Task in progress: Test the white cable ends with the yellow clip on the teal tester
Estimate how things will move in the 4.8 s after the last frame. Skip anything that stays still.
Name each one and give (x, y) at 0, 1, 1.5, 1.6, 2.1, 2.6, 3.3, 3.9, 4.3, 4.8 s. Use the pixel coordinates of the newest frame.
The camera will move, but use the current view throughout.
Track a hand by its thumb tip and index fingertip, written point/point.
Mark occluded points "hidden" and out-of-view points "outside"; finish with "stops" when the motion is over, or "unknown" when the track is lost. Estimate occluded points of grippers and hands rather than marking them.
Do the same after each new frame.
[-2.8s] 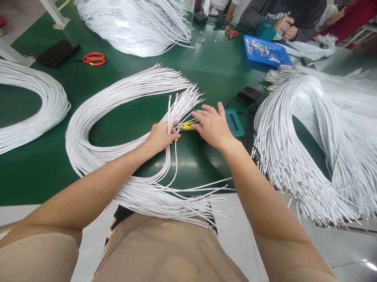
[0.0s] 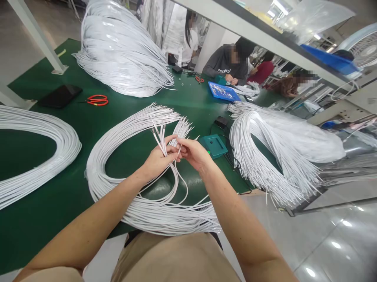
small bunch of white cables: (164, 153) (165, 151) (174, 154) (179, 155) (171, 150) (176, 155) stops
white cable: (183, 181) (185, 175) (190, 181) (192, 182) (186, 176) (189, 181) (189, 180) (184, 169) hidden hidden
left hand: (180, 154)/(183, 141) (180, 149)/(178, 137) (188, 153)/(186, 147) (188, 155)/(185, 149) (180, 148)/(175, 141) (187, 155)/(181, 147) (186, 156)/(182, 151) (186, 155)/(181, 152) (188, 153)/(183, 151) (187, 154)/(179, 154)
right hand: (177, 137)/(179, 147) (183, 138)/(180, 144) (188, 150)/(186, 156) (189, 152)/(188, 154) (192, 150)/(192, 149) (194, 148)/(191, 150) (203, 141)/(204, 132) (183, 187)/(183, 190) (189, 153)/(189, 156) (183, 149)/(185, 150)

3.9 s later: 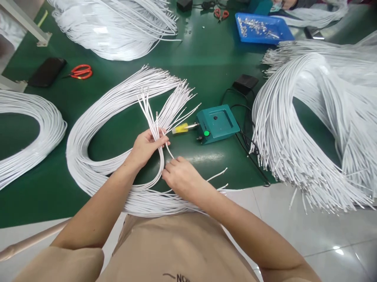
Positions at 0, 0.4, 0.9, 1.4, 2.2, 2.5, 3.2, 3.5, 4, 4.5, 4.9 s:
white cable: hidden (166, 154) (164, 161) (166, 163) (166, 165) (166, 165) (167, 166) (167, 165) (169, 166) (171, 164) (173, 163)
left hand: (169, 138)/(167, 133) (169, 136)/(168, 131) (167, 137)/(160, 136) (168, 138)/(159, 136) (171, 140)/(159, 139) (169, 140)/(160, 138) (169, 138)/(170, 124) (170, 139)/(170, 124) (170, 138)/(171, 129) stops
right hand: (165, 175)/(167, 178) (171, 135)/(173, 139) (158, 131)/(165, 131) (164, 127)/(167, 134) (162, 121)/(167, 134) (166, 123)/(168, 134) (165, 120)/(171, 135) (167, 125)/(171, 135) (173, 133)/(173, 137) (190, 127)/(186, 129) (190, 126)/(186, 130)

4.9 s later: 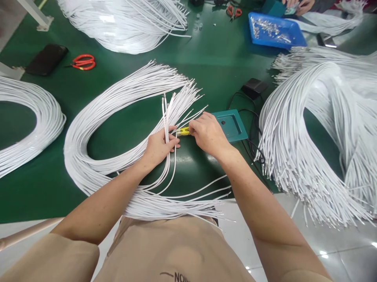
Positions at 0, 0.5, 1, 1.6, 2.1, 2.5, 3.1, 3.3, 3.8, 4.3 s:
small bunch of white cables: (167, 139) (164, 138) (166, 137) (155, 134) (156, 137) (156, 138) (157, 139) (157, 139) (160, 138) (161, 138)
white cable: (175, 166) (174, 166) (179, 154) hidden hidden hidden hidden hidden hidden hidden
left hand: (179, 140)/(176, 128) (179, 140)/(175, 129) (176, 136)/(177, 136) (167, 131)/(167, 124) (171, 137)/(164, 129) (171, 138)/(160, 134) (172, 141)/(160, 138) (173, 141)/(161, 137) (172, 138)/(174, 125) (172, 140)/(175, 130)
right hand: (195, 129)/(191, 133) (206, 121)/(208, 108) (163, 175)/(170, 178) (169, 156)/(173, 165) (165, 127)/(168, 131) (170, 128)/(178, 137) (166, 122)/(176, 136) (170, 123)/(179, 138) (172, 130)/(171, 134) (177, 130)/(176, 135)

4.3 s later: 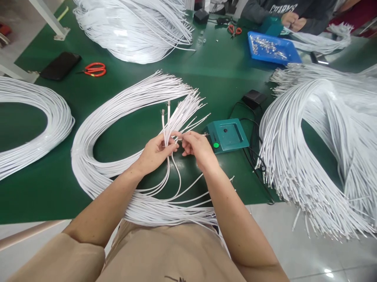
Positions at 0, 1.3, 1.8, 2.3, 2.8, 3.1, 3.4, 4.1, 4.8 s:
small bunch of white cables: (166, 143) (171, 142) (171, 143) (168, 144) (169, 142) (173, 145) (163, 141) (162, 143) (164, 144)
white cable: (179, 173) (183, 172) (184, 173) (177, 151) (222, 201) hidden hidden hidden hidden
white cable: hidden hidden hidden hidden hidden (181, 167) (180, 180) (180, 175) (182, 174)
left hand: (177, 146)/(180, 136) (183, 145)/(180, 135) (182, 146)/(181, 137) (181, 145)/(178, 135) (178, 138)/(181, 140) (184, 153)/(183, 143) (176, 141)/(174, 134) (177, 144)/(170, 139) (178, 148)/(167, 143)
right hand: (182, 136)/(181, 141) (200, 135)/(196, 140) (213, 128)/(218, 115) (167, 168)/(170, 170) (179, 202)/(175, 203) (186, 139)/(186, 145) (172, 157)/(175, 165) (177, 139)/(178, 144) (179, 134)/(183, 147)

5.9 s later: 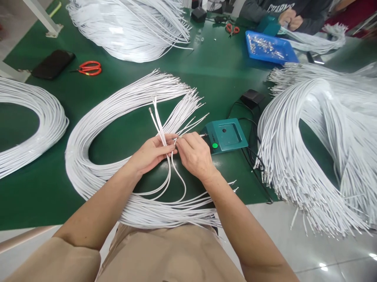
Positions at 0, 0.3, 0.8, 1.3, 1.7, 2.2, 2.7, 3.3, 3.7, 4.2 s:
white cable: (180, 176) (182, 173) (184, 173) (184, 175) (186, 179) (227, 198) hidden hidden hidden hidden
white cable: hidden hidden hidden hidden hidden hidden (175, 168) (179, 177) stops
left hand: (175, 146)/(178, 137) (180, 143)/(177, 133) (182, 144)/(178, 134) (181, 146)/(179, 136) (179, 146)/(176, 135) (172, 135)/(177, 138) (163, 129)/(171, 128) (178, 150)/(173, 134) (178, 149)/(174, 135) (176, 145)/(175, 146)
right hand: (178, 144)/(177, 148) (195, 133)/(192, 136) (198, 135)/(192, 137) (206, 129)/(205, 118) (177, 151)/(176, 148) (170, 191)/(174, 195) (173, 159)/(175, 170) (171, 138)/(176, 141) (174, 137)/(177, 140) (178, 137)/(185, 147)

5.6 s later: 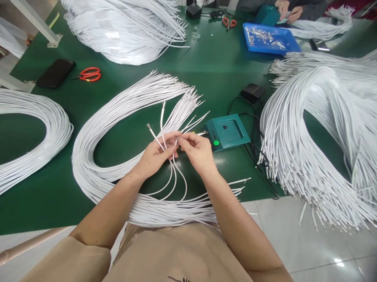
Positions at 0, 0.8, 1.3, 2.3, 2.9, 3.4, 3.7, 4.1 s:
white cable: (183, 178) (185, 179) (187, 175) (187, 176) (206, 173) hidden hidden hidden
left hand: (179, 147)/(181, 133) (177, 147)/(180, 136) (183, 145)/(179, 134) (183, 145)/(178, 135) (179, 143)/(178, 142) (177, 142)/(184, 145) (175, 142)/(175, 138) (177, 145)/(176, 141)
right hand: (180, 139)/(178, 142) (181, 140)/(178, 147) (197, 137)/(196, 138) (206, 127)/(209, 114) (186, 205)/(183, 205) (176, 142)/(178, 149) (178, 141)/(177, 147) (171, 136)/(174, 140)

